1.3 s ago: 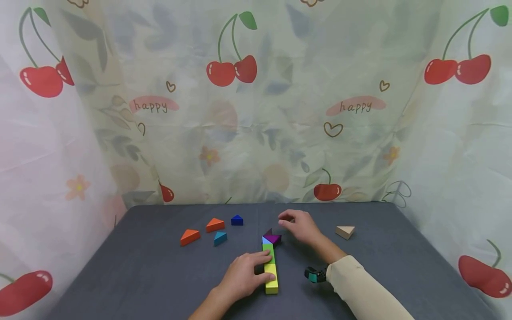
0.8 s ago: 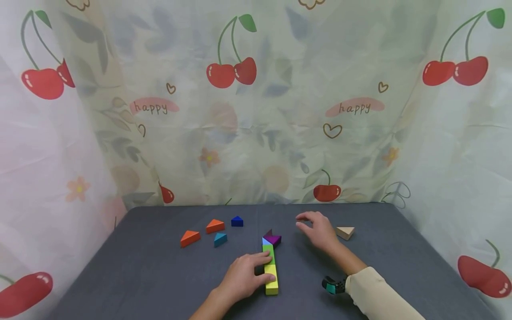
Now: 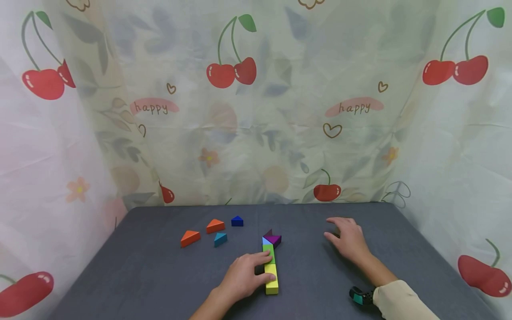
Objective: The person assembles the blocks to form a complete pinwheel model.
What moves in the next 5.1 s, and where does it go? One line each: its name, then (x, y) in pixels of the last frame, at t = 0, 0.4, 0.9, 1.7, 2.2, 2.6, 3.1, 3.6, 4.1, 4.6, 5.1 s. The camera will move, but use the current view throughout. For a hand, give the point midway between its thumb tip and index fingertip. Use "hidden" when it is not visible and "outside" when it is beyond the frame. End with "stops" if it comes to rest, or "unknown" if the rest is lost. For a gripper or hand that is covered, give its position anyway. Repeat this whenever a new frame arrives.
natural wood triangular block: (344, 232) (344, 232) (345, 231) (344, 232) (340, 230) (328, 223) (314, 216) (298, 215) (286, 219) (284, 221) (281, 221)
right hand: (323, 224) (334, 225) (341, 228) (342, 228) (337, 226) (327, 219) (312, 212) (296, 213) (285, 217) stops

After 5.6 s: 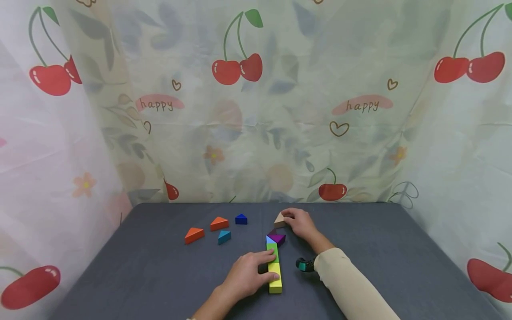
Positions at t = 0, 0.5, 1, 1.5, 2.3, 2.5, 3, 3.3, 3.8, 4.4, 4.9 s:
natural wood triangular block: (281, 220) (275, 223) (272, 226) stops
right hand: (282, 214) (277, 217) (274, 220) (273, 221) (273, 222) (273, 222) (273, 222) (273, 222) (275, 221) (285, 220) (288, 231)

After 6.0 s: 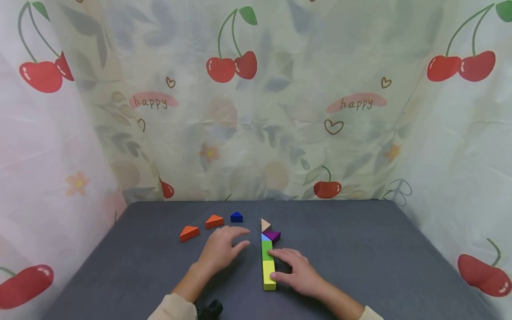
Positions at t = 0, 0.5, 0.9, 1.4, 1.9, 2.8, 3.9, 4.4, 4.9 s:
dark blue triangular block: (237, 218) (237, 218) (237, 218) (237, 217) (238, 219) (245, 225) (253, 229) stops
left hand: (250, 235) (241, 221) (237, 216) (240, 212) (241, 216) (248, 222) (253, 226) stops

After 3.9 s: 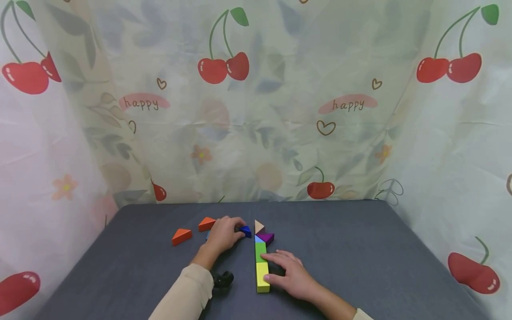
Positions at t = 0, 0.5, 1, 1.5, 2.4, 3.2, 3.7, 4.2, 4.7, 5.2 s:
left hand: (246, 228) (249, 227) (250, 226) (251, 226) (246, 222) (213, 217) stops

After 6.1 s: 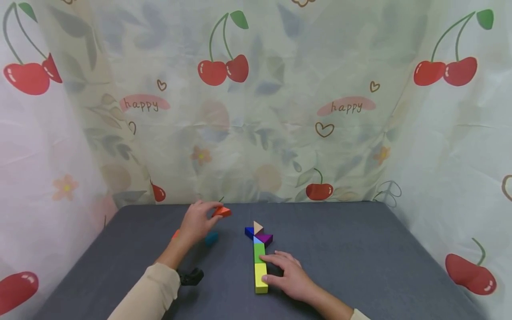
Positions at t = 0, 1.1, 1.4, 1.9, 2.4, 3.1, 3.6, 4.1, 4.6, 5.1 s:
orange triangular block: (222, 212) (240, 234) (242, 235) stops
left hand: (225, 209) (243, 229) (244, 230) (247, 228) (249, 228) (249, 228) (249, 228) (244, 221) (230, 221) (216, 229)

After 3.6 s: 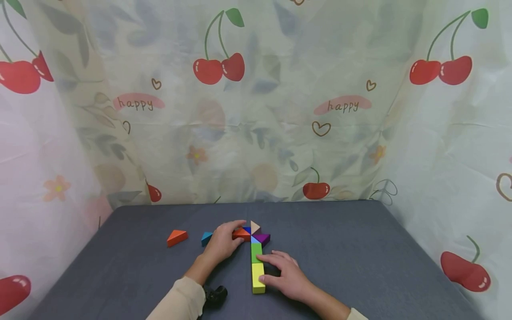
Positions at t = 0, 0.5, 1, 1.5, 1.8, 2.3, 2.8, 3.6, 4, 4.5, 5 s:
teal triangular block: (206, 237) (206, 237) (206, 237) (206, 237) (206, 237) (208, 239) (211, 239) (232, 239) (240, 242) (243, 246) (244, 244)
left hand: (246, 228) (241, 221) (226, 221) (212, 230) (209, 233) (209, 235) (212, 236) (234, 237) (241, 241) (243, 245) (246, 244)

